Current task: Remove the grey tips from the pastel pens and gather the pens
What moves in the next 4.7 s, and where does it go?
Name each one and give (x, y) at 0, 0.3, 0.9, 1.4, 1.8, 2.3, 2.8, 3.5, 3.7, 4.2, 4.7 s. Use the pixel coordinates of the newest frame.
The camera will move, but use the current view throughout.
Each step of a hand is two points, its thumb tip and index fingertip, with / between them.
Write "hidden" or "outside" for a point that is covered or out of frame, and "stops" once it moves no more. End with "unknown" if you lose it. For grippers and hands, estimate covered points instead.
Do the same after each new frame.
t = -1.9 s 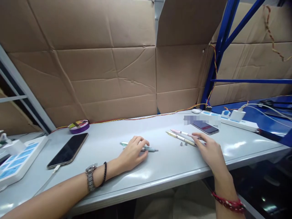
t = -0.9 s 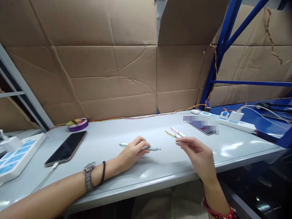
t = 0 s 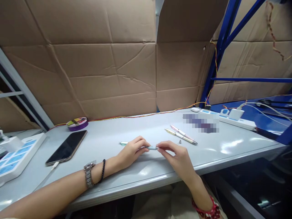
pastel blue pen: (143, 147) (144, 148) (143, 150) (144, 152) (144, 153) (144, 154) (145, 154) (153, 150) (150, 154) stops
small grey pen tip: (157, 148) (158, 149) (157, 149) hidden hidden hidden hidden (170, 143) (167, 148) stops
left hand: (148, 148)/(150, 148) (147, 149)/(151, 149) (148, 150)/(151, 152) (149, 152)/(152, 153) (150, 155)/(149, 151) (147, 152)/(150, 154) (149, 155)/(152, 152) (147, 161)/(153, 150) (140, 171)/(151, 157) (138, 170)/(149, 157) (138, 168)/(149, 157)
right hand: (160, 149)/(157, 148) (160, 148)/(156, 147) (159, 151)/(155, 147) (157, 149)/(157, 156) (157, 151)/(159, 160) (155, 151)/(158, 160) (156, 151)/(160, 161) (166, 144)/(165, 147) (161, 150)/(161, 151) stops

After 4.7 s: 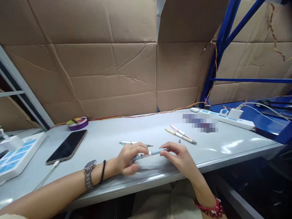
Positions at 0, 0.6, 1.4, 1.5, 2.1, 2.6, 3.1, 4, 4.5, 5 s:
pastel blue pen: (149, 154) (184, 128) (181, 133) stops
pastel green pen: (136, 143) (136, 143) (137, 145) (138, 145) (143, 148) (144, 150) (144, 150) (144, 151) stops
small grey pen tip: (179, 141) (179, 141) (179, 141) (180, 141) (162, 142) (160, 147) (160, 147) (158, 150) stops
left hand: (138, 167)/(149, 156) (147, 148)/(149, 137) (142, 145)/(140, 144) (143, 145)/(139, 145) (146, 149)/(148, 148) (147, 151)/(149, 151) (146, 151)/(149, 151) (147, 153)/(149, 153) stops
right hand: (161, 151)/(159, 152) (190, 133)/(189, 131) (180, 140)/(180, 137) (180, 140)/(179, 140) (167, 144)/(164, 142) (164, 146)/(162, 144) (164, 148)/(161, 148) (162, 152)/(158, 149) stops

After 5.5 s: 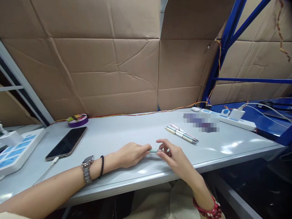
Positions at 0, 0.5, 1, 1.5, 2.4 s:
small grey pen tip: (159, 151) (159, 152) (159, 150) (159, 150) (166, 146)
left hand: (148, 153)/(149, 153) (148, 153)/(149, 153) (148, 152)/(149, 152) (148, 152)/(149, 153) (140, 170)/(142, 168)
right hand: (158, 151)/(155, 146) (159, 150)/(158, 155) (159, 151)/(156, 146) (159, 152)/(156, 151) (165, 145)/(163, 148)

